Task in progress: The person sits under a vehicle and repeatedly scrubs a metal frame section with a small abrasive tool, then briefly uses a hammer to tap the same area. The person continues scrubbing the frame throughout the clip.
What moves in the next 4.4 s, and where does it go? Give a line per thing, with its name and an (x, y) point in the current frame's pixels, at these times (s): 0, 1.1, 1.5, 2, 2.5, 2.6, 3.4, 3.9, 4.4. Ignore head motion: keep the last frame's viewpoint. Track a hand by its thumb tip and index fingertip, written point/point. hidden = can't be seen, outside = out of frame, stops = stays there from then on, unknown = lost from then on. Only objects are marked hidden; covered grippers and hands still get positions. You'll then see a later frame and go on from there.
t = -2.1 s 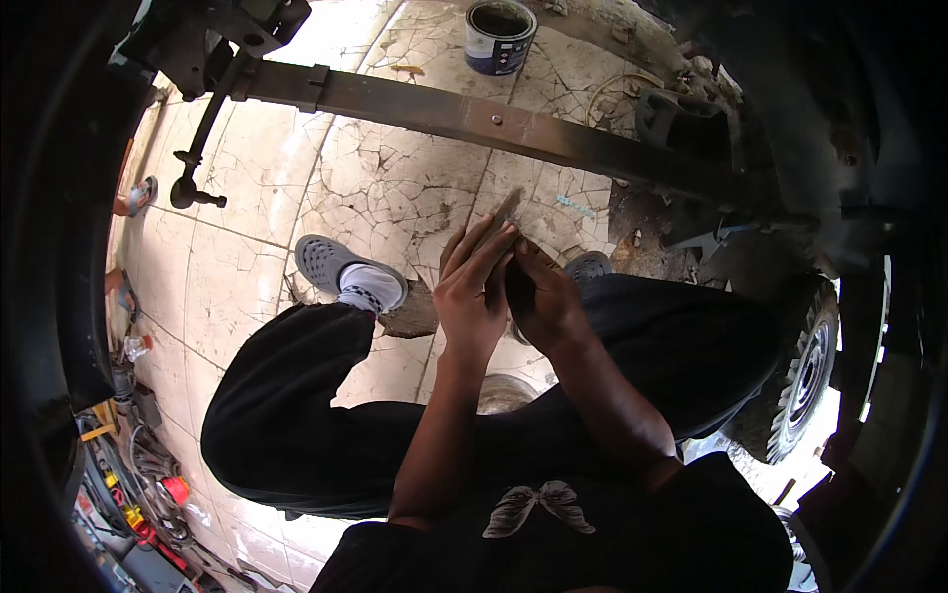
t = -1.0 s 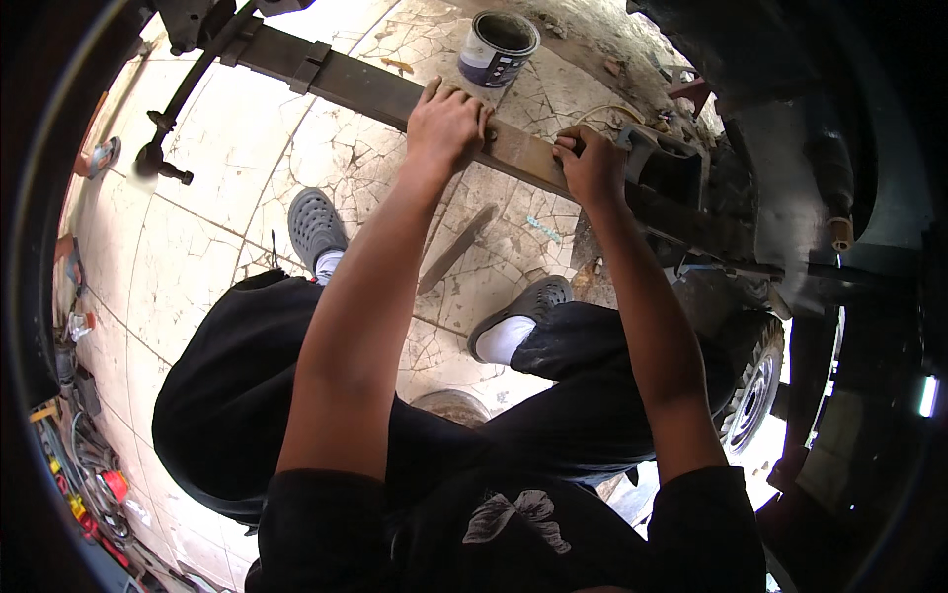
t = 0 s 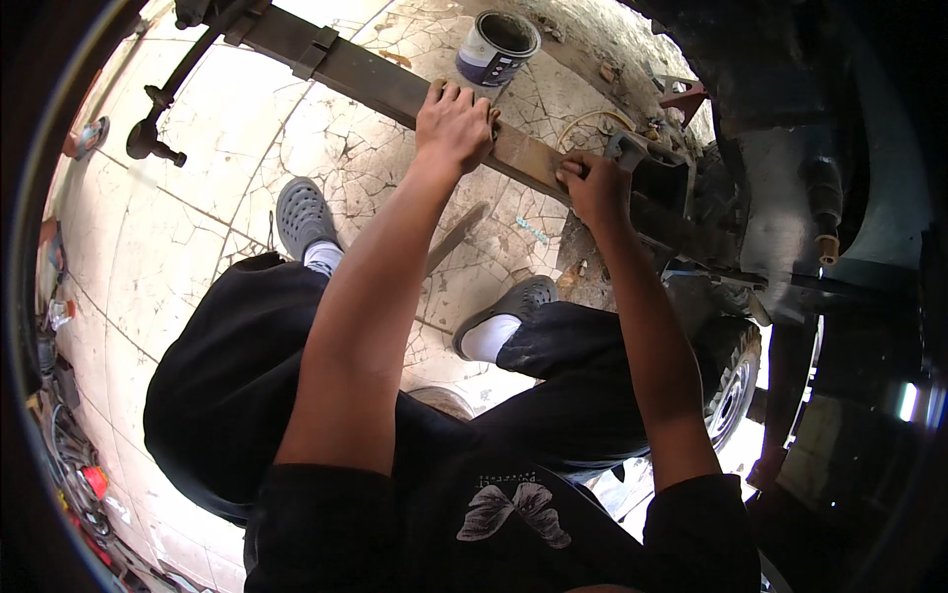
small folded piece of sandpaper: (570, 168) (592, 184) (548, 148) (541, 144) (551, 150) (550, 151) (596, 189) stops
right hand: (559, 174)/(565, 163) (581, 188)/(585, 174) (539, 154)/(542, 137) (531, 144)/(535, 132) (544, 155)/(548, 143) (547, 158)/(551, 145) (585, 192)/(589, 177) stops

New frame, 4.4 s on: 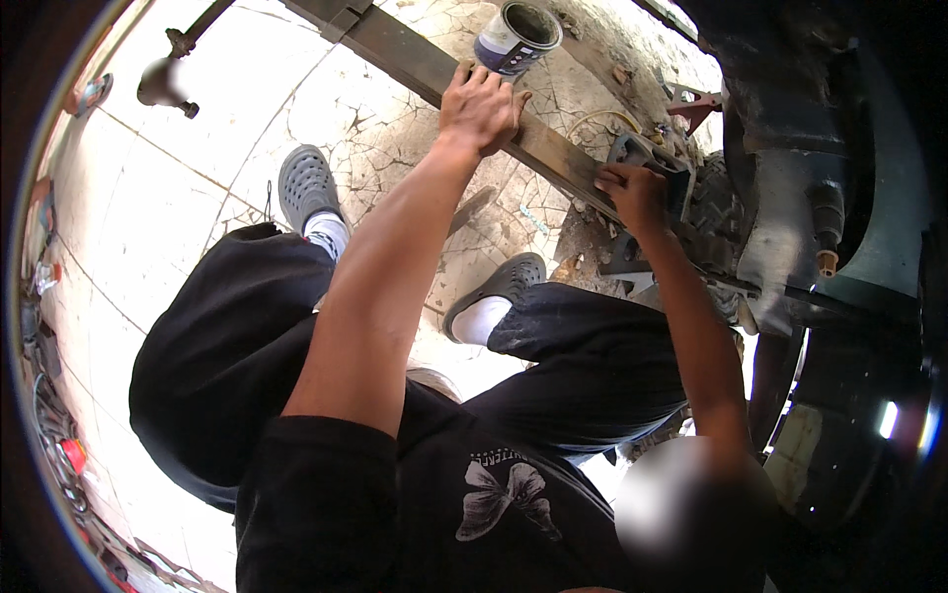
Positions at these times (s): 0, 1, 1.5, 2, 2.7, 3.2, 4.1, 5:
small folded piece of sandpaper: (606, 178) (578, 151) (581, 151) (565, 131) (573, 144) (572, 137) (558, 133) (558, 127)
right hand: (597, 182)/(602, 170) (569, 155)/(578, 141) (573, 159)/(580, 146) (562, 137)/(567, 125) (567, 147)/(573, 135) (563, 137)/(569, 129) (550, 135)/(558, 124) (549, 128)/(557, 123)

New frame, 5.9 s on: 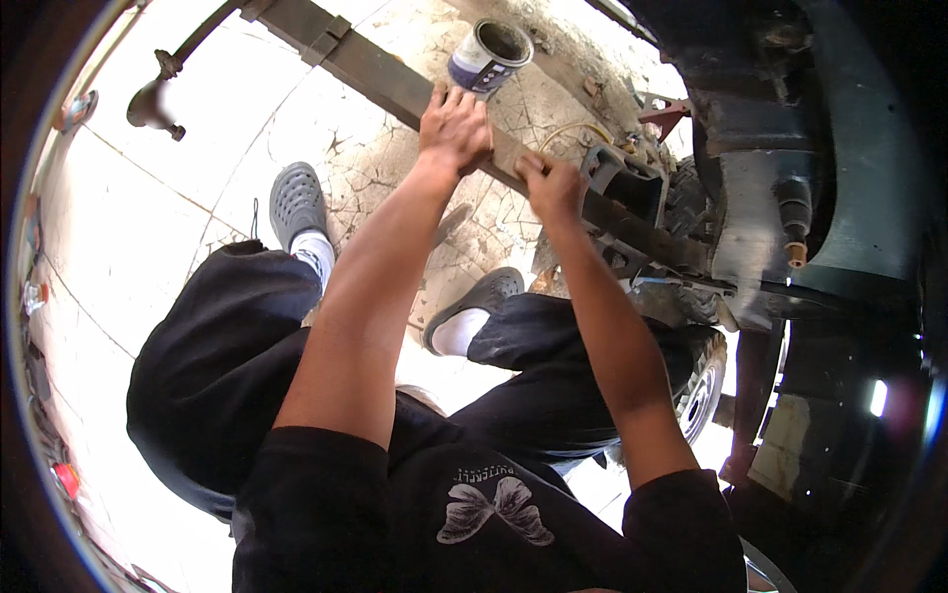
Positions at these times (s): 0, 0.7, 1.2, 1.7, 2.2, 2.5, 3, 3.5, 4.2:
small folded piece of sandpaper: (526, 163) (532, 155) (499, 228) (498, 189) (582, 169) (603, 180) (558, 187) (608, 167) (517, 155)
left hand: (485, 118)/(474, 111) (491, 115)/(477, 112) (493, 140)/(487, 132) (506, 186)/(481, 182) (577, 174)/(573, 161) (608, 166)/(600, 166) (548, 199)/(539, 193) (591, 182)/(603, 162) (498, 189)/(528, 165)
right hand: (519, 164)/(528, 158) (523, 150)/(528, 150) (492, 227)/(497, 221) (477, 188)/(491, 171) (589, 178)/(591, 159) (608, 196)/(604, 181) (575, 185)/(574, 174) (627, 177)/(620, 169) (654, 235)/(657, 222)

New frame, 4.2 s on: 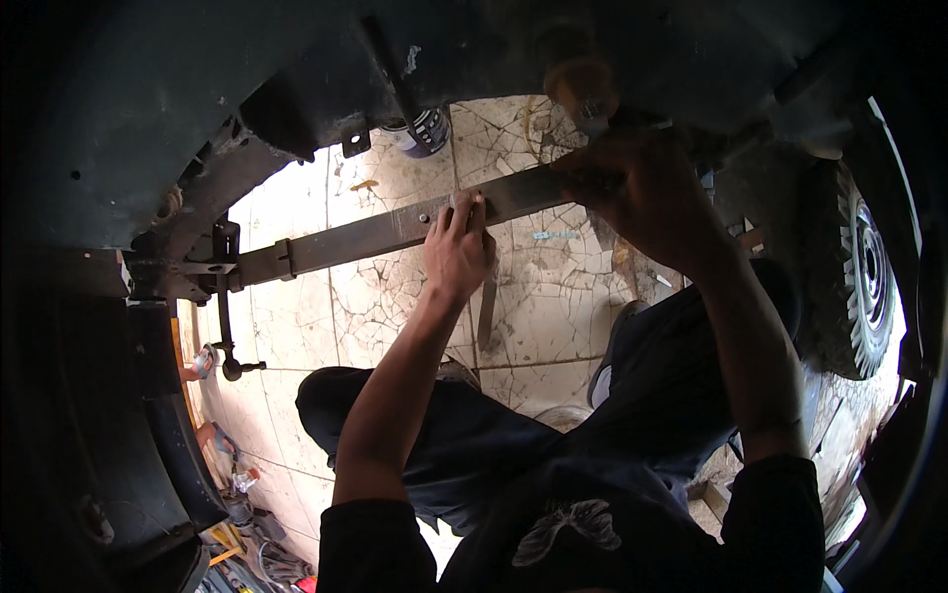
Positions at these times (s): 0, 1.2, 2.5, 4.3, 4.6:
small folded piece of sandpaper: (467, 197) (465, 182) (486, 204) (509, 171) (506, 179)
left hand: (479, 233)/(481, 196) (483, 238)/(467, 182) (489, 263)/(493, 210) (512, 237)/(515, 176) (505, 243)/(511, 185)
right hand: (571, 188)/(566, 168) (551, 228)/(538, 201) (527, 213)/(516, 186) (608, 257)/(598, 209) (590, 250)/(567, 194)

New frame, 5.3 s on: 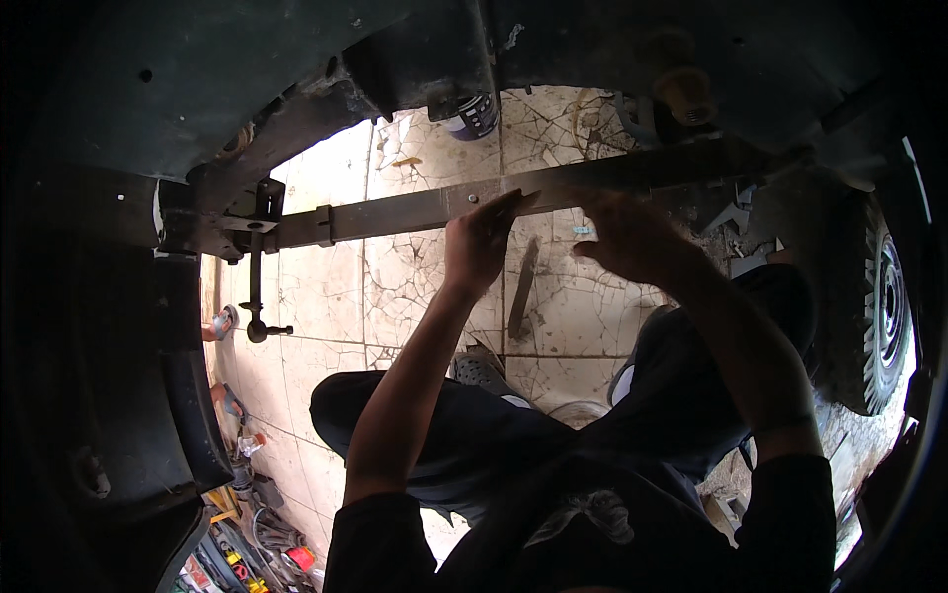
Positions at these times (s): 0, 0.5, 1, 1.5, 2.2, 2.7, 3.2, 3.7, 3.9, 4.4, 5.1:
small folded piece of sandpaper: (524, 200) (559, 250) (552, 245) (567, 290) (567, 275) (570, 281) (554, 271) stops
left hand: (514, 211)/(518, 190) (532, 245)/(543, 237) (539, 238)/(543, 226) (552, 284)/(569, 278) (548, 272)/(561, 263) (549, 276)/(541, 265) (529, 258)/(547, 255) (536, 275)/(540, 268) (542, 277)/(547, 270) (556, 282)/(555, 258) (551, 283)/(553, 271)
right hand: (575, 246)/(566, 198) (559, 254)/(573, 243) (557, 267)/(560, 253) (571, 301)/(568, 282) (564, 279)/(568, 265) (568, 274)/(573, 266) (558, 264)/(560, 259) (559, 266)/(553, 267) (558, 272)/(552, 272) (561, 259)/(558, 255) (553, 275)/(540, 260)

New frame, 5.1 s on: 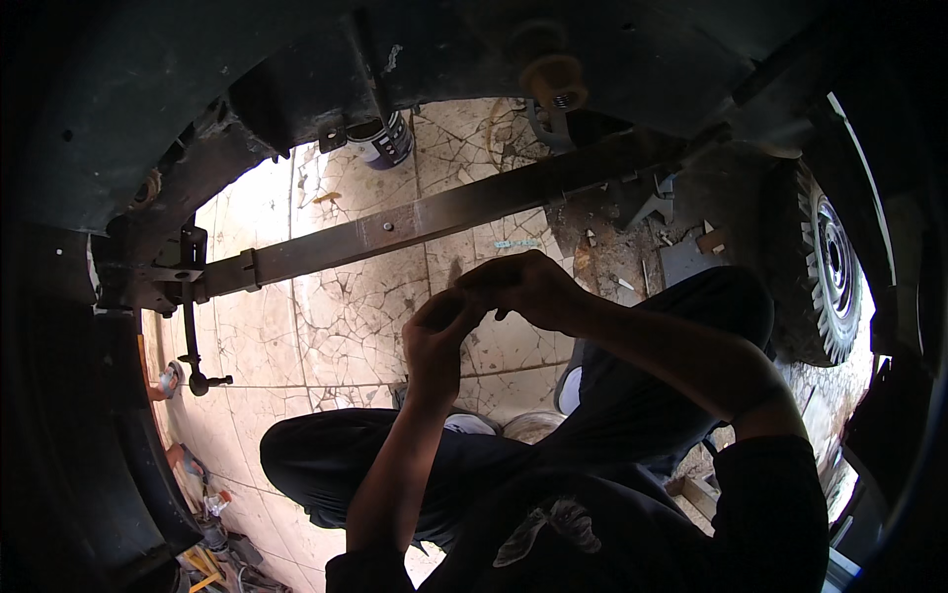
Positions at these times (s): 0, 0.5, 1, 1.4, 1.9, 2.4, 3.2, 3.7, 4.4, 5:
small folded piece of sandpaper: (474, 294) (473, 296) (466, 286) (473, 285) (482, 293) (480, 295) (474, 310) (476, 304) (492, 296) (504, 290)
left hand: (475, 304)/(476, 292) (476, 309)/(469, 294) (459, 301)/(459, 283) (467, 295)/(468, 275) (477, 304)/(477, 285) (480, 302)/(477, 283) (503, 324)/(501, 299) (482, 306)/(473, 292) (496, 291)/(482, 279) (391, 226)/(366, 201)
right hand: (475, 296)/(461, 283) (478, 301)/(461, 283) (478, 280)/(469, 276) (476, 279)/(474, 275) (477, 291)/(473, 275) (475, 296)/(466, 273) (470, 324)/(465, 295) (480, 301)/(481, 275) (505, 211)/(502, 204) (493, 292)/(495, 279)

